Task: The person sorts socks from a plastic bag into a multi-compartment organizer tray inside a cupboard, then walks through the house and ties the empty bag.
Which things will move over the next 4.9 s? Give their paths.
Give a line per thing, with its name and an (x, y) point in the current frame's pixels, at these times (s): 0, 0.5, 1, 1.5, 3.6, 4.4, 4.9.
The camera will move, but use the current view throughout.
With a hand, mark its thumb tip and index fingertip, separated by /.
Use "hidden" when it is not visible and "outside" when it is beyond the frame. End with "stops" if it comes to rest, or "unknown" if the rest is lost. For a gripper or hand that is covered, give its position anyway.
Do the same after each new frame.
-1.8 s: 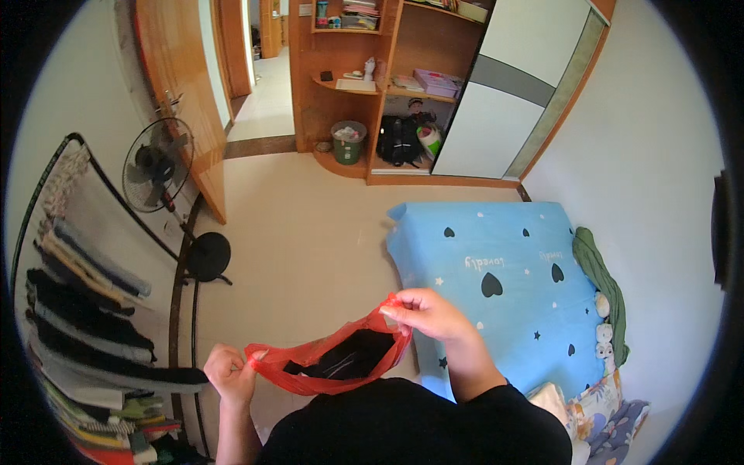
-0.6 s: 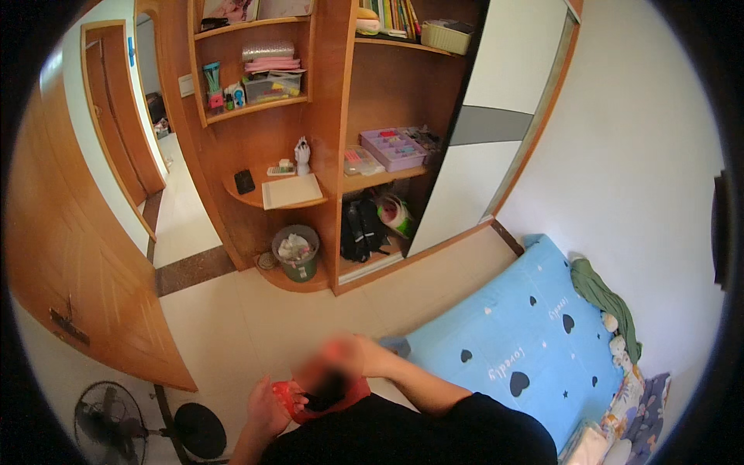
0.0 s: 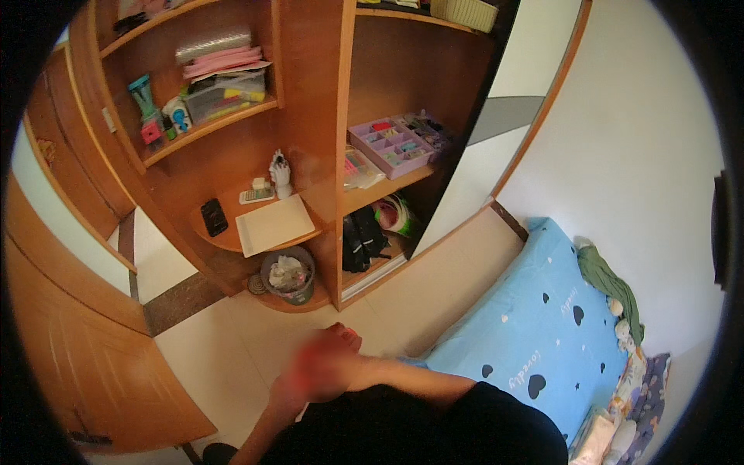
red plastic bag: (322, 363) (296, 347) (296, 368) (310, 364) (439, 229) (514, 193) (494, 191)
white sliding wardrobe door with grey stripe: (500, 119) (500, 119) (509, 118) (523, 110) stops
left hand: (310, 383)/(307, 372) (279, 354)/(279, 356) (269, 403)/(272, 402) (285, 397)/(284, 399) (429, 226)/(427, 237) (452, 155)/(446, 154) (458, 142)/(453, 143)
right hand: (318, 386)/(311, 370) (453, 175)/(471, 161) (475, 114)/(500, 108) (503, 114)/(516, 108) (467, 234)/(464, 234) (549, 196)/(548, 199) (536, 198)/(534, 204)

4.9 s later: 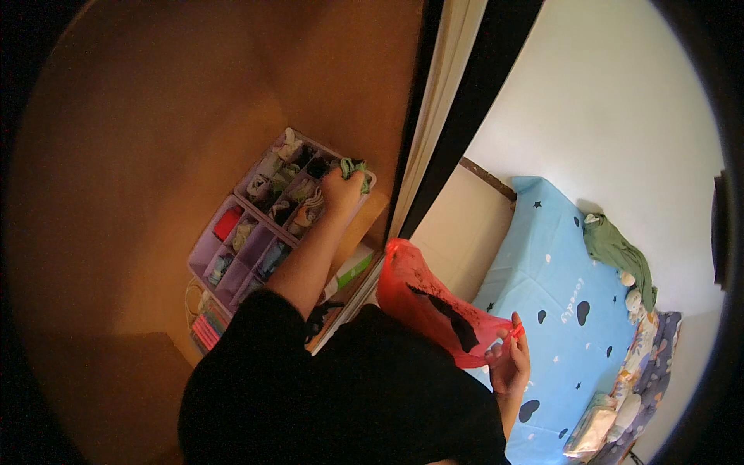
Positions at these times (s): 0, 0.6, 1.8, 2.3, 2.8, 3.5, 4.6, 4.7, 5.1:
red plastic bag: (439, 309) (441, 293) (443, 286) (452, 282) (444, 317) (464, 309) (454, 313) (454, 309) (451, 291)
green and black socks: (355, 173) (488, 262) (509, 295) hidden hidden hidden hidden hidden hidden
pale green socks: (338, 172) (338, 172) (338, 172) (338, 172) (338, 172) (338, 172) (414, 228) (432, 239) (469, 314)
left hand: (361, 181)/(356, 178) (452, 244)/(474, 239) (489, 310)/(500, 290) (476, 316)/(479, 307) (309, 185)/(309, 184) (325, 183)/(327, 178) (407, 222)/(420, 212) (428, 238)/(441, 226) (434, 252)/(436, 246)
right hand: (516, 339)/(515, 316) (511, 300)/(524, 272) (508, 313)/(517, 282) (542, 300)/(529, 276) (523, 326)/(512, 314) (547, 325)/(539, 312) (522, 324)/(523, 308) (525, 322)/(527, 305) (524, 318)/(533, 287)

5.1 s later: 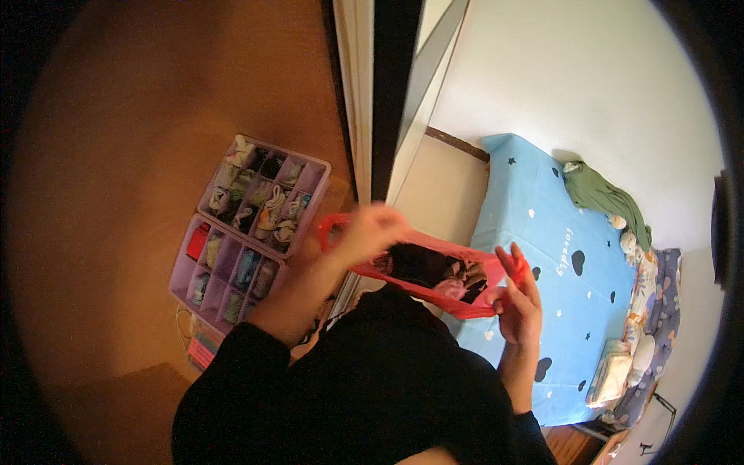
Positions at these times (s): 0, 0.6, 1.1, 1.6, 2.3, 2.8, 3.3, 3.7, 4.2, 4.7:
red plastic bag: (424, 267) (414, 284) (441, 297) (410, 262) (420, 278) (421, 286) (412, 273) (419, 244) (412, 262) (414, 286)
green and white socks: (292, 173) (352, 218) (411, 262) hidden hidden hidden hidden hidden hidden hidden
black socks with white and yellow lettering: (271, 167) (271, 167) (271, 167) (271, 167) (280, 164) (278, 157) (432, 244) (414, 250) hidden hidden
left hand: (400, 230)/(402, 223) (296, 181)/(290, 177) (396, 264)/(409, 244) (254, 192)/(255, 195) (271, 173)/(282, 159) (250, 164)/(254, 151) (406, 230)/(416, 209) (384, 250)/(389, 244) (259, 164)/(254, 159) (244, 155)/(250, 153)
right hand: (509, 283)/(513, 248) (498, 297)/(500, 271) (500, 289)/(498, 265) (505, 266)/(499, 245) (511, 290)/(509, 267) (506, 289)/(505, 268) (494, 267)/(494, 238) (512, 260)/(509, 228) (495, 300)/(496, 266) (499, 312)/(503, 283)

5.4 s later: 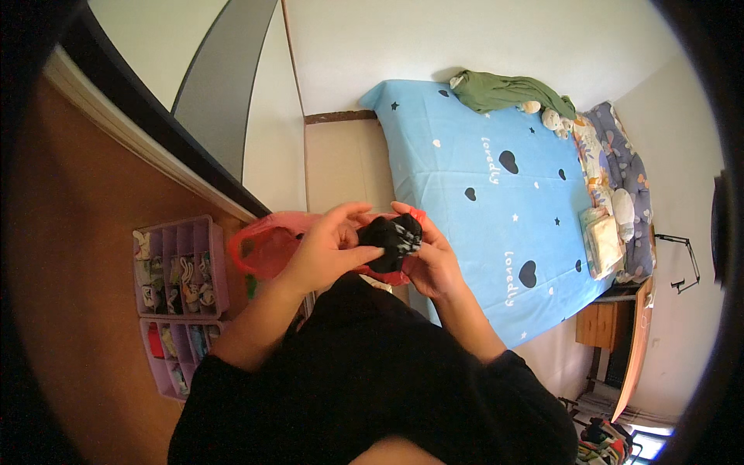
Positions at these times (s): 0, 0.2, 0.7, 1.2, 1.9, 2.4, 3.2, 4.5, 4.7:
red plastic bag: (291, 242) (292, 237) (370, 269) (337, 262) (339, 283) (341, 277) (285, 285) (313, 287) (296, 279)
black socks with white lettering: (391, 241) (380, 233) (358, 233) (378, 254) hidden hidden hidden hidden hidden
grey and black socks: (150, 296) (150, 296) (150, 296) (150, 296) (150, 296) (153, 293) (331, 262) hidden hidden
pale green and black socks: (161, 298) (161, 298) (161, 298) (161, 298) (161, 298) (161, 298) (161, 298) (299, 269) (320, 272)
left hand: (371, 253)/(370, 221) (386, 234)/(382, 214) (336, 192)/(350, 190) (369, 274)/(365, 269) (147, 305)/(146, 307) (157, 298)/(152, 299) (323, 264)/(321, 252) (284, 274)/(296, 255) (288, 249)/(296, 247)
right hand: (405, 246)/(400, 204) (401, 238)/(396, 218) (439, 233)/(437, 219) (457, 233)/(430, 200) (411, 241)/(405, 236) (424, 241)/(419, 238) (380, 263)/(361, 210) (385, 251)/(368, 217) (394, 247)/(373, 205)

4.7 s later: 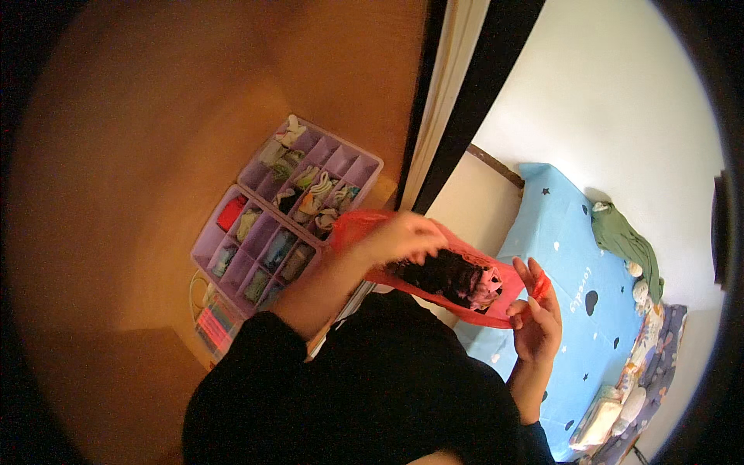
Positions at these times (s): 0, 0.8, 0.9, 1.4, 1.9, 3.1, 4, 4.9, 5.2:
red plastic bag: (436, 270) (440, 295) (447, 296) (427, 260) (428, 250) (475, 285) (481, 262) (483, 307) (497, 292)
green socks with black toes and lettering: (286, 164) (291, 156) (316, 160) (516, 271) (515, 259) (490, 248) (506, 272) (512, 267) (506, 284)
left hand: (441, 242)/(442, 245) (285, 163)/(283, 161) (301, 155)/(302, 156) (506, 277)/(511, 261) (502, 271)/(519, 251) (449, 177)/(469, 179) (508, 282)/(515, 262) (492, 234)/(510, 231) (464, 244)/(484, 252)
right hand: (531, 302)/(530, 263) (521, 315)/(522, 290) (518, 316)/(523, 292) (517, 286)/(532, 260) (510, 278)/(516, 258) (544, 293)/(545, 271) (537, 297)/(529, 266) (512, 313)/(530, 273) (511, 314)/(520, 315)

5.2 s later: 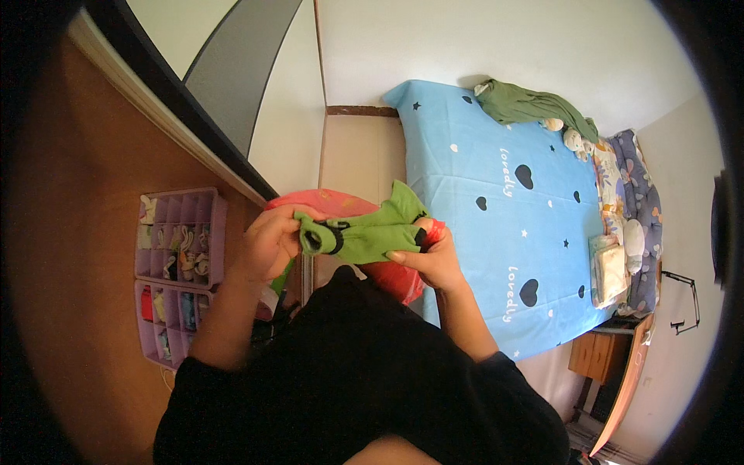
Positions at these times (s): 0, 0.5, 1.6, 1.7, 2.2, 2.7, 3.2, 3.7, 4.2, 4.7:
red plastic bag: (360, 242) (340, 233) (295, 231) (284, 243) (312, 270) (312, 257) (315, 260) (349, 249) (373, 226) (312, 235)
green socks with black toes and lettering: (363, 230) (363, 240) (364, 244) (352, 257) (294, 240) (317, 227) (270, 216) (321, 209) (321, 179) (354, 213)
left hand: (291, 220)/(316, 214) (288, 249)/(297, 246) (324, 280)/(340, 280) (327, 265)/(343, 264) (252, 218)/(264, 216) (301, 187)/(301, 193) (184, 169)/(199, 161) (283, 156)/(316, 159) (304, 160)/(318, 146) (348, 222)/(356, 206)
right hand: (391, 255)/(404, 250) (413, 236)/(424, 233) (398, 204)/(369, 202) (366, 228)/(349, 220) (341, 217)/(328, 207) (340, 243)/(327, 221) (365, 266)/(357, 245) (353, 205)/(346, 174) (392, 178)/(381, 160) (364, 217)/(350, 202)

